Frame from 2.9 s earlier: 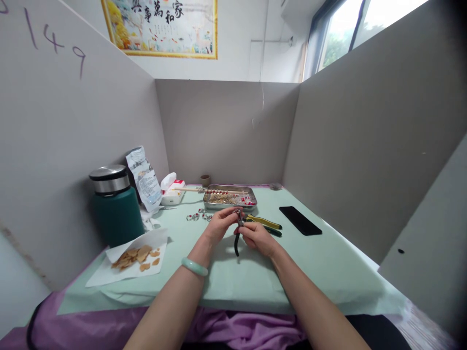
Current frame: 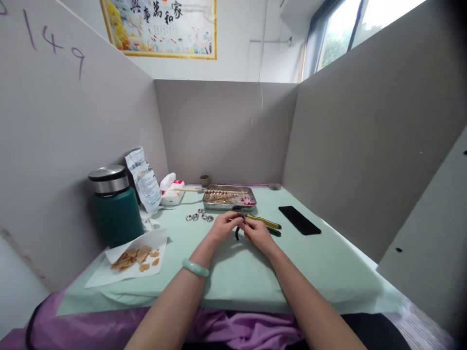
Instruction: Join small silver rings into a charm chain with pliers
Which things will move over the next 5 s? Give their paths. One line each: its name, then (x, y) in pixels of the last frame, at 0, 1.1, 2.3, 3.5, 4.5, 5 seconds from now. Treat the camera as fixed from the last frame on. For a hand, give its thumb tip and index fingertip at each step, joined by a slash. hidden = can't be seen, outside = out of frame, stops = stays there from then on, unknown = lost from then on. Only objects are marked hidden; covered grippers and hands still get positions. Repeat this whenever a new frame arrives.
black-handled pliers: (241, 226) (243, 225) (244, 227) (242, 229) (250, 238) (250, 238)
left hand: (243, 220)/(246, 218) (242, 217)/(245, 212) (242, 222)/(247, 211) (246, 222)/(248, 215) (243, 221)/(239, 208) (240, 216)/(238, 210)
right hand: (241, 222)/(242, 232) (242, 222)/(240, 227) (244, 225)/(247, 236) (243, 223)/(246, 234) (242, 216)/(239, 217) (243, 215)/(242, 217)

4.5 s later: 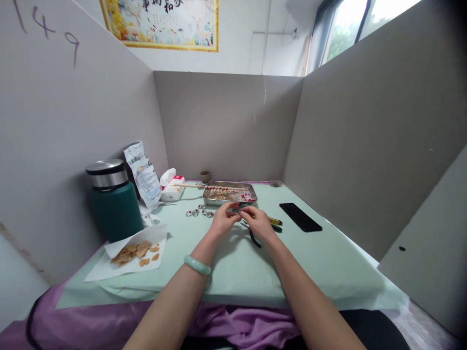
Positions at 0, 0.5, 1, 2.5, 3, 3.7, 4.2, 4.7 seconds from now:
left hand: (244, 217)/(240, 204) (241, 212)/(239, 206) (241, 212)/(240, 205) (233, 205)/(239, 203) (228, 198)/(241, 202) (229, 199)/(240, 200) (243, 214)/(242, 213) (237, 209)/(235, 211)
right hand: (244, 212)/(240, 214) (244, 211)/(243, 213) (246, 210)/(242, 211) (240, 217)/(239, 209) (239, 218)/(239, 212) (245, 213)/(244, 207) (245, 212)/(244, 213) (252, 214)/(252, 216)

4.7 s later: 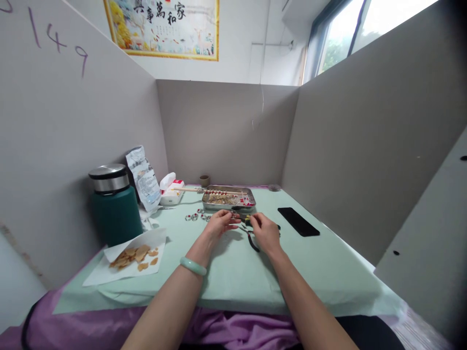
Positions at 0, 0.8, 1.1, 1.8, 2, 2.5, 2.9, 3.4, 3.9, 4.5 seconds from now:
black-handled pliers: (250, 236) (252, 228) (245, 220) (238, 224) (238, 223) (241, 223) (239, 222) (239, 223) (242, 225) (237, 223)
left hand: (235, 213)/(233, 215) (232, 211)/(231, 213) (230, 210)/(230, 211) (233, 213)/(230, 208) (234, 213)/(230, 206) (235, 213)/(231, 203) (237, 214)/(232, 202) (240, 216)/(239, 207) (244, 220)/(244, 213) (241, 212)/(238, 208)
right hand: (249, 218)/(249, 220) (256, 229)/(253, 229) (252, 213)/(241, 212) (237, 226)/(232, 224) (237, 225)/(232, 222) (241, 224)/(234, 216) (240, 224)/(234, 218) (241, 221)/(234, 218) (245, 220)/(237, 220) (242, 221)/(236, 224)

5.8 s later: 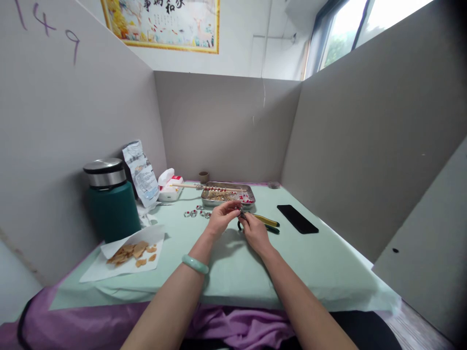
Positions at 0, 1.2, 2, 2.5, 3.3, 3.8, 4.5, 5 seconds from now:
black-handled pliers: (241, 222) (242, 221) (242, 221) (241, 224) (240, 225) (249, 226) (247, 231) (247, 231)
silver ring charm chain with red beads: (242, 211) (241, 211) (242, 211) (242, 214) (243, 214) (235, 209) (241, 217) (238, 221)
left hand: (241, 212)/(240, 203) (241, 214)/(242, 207) (241, 215)/(244, 206) (244, 217)/(249, 220) (245, 215)/(248, 210) (237, 209)/(234, 206) (242, 215)/(239, 216) (242, 217)/(240, 214)
right hand: (242, 218)/(239, 221) (240, 220)/(239, 223) (242, 220)/(240, 226) (242, 221)/(242, 230) (240, 224)/(241, 229) (248, 215)/(251, 227) (248, 215)/(245, 220) (243, 218)/(242, 221)

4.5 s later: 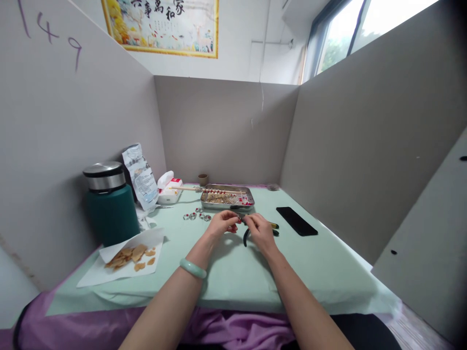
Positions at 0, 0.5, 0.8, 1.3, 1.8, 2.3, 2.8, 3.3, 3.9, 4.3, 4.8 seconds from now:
black-handled pliers: (247, 232) (247, 232) (247, 232) (247, 232) (247, 232) (247, 232) (247, 232) (251, 229) (252, 220) (242, 227) (243, 226)
silver ring charm chain with red beads: (240, 220) (238, 223) (240, 219) (239, 217) (245, 217) (240, 217) (238, 219) (234, 215) (231, 213) stops
left hand: (241, 218)/(238, 218) (242, 220)/(239, 216) (241, 219)/(240, 214) (238, 212)/(242, 211) (240, 215)/(241, 210) (243, 219)/(241, 220) (239, 215)/(237, 218) (232, 212)/(232, 215) (232, 211)/(230, 211) stops
right hand: (247, 218)/(244, 223) (242, 220)/(242, 223) (244, 218)/(243, 217) (242, 221)/(242, 214) (248, 215)/(245, 212) (243, 219)/(241, 216) (250, 216)/(248, 220) (247, 231)/(250, 224) (256, 214)/(246, 210) (242, 220)/(235, 226) (242, 220)/(236, 224)

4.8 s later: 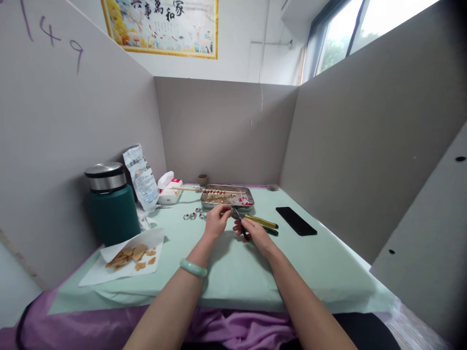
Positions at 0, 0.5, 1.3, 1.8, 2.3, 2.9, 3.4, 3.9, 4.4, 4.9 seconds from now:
silver ring charm chain with red beads: (231, 210) (230, 211) (230, 211) (233, 211) (233, 213) (234, 213) (236, 213) stops

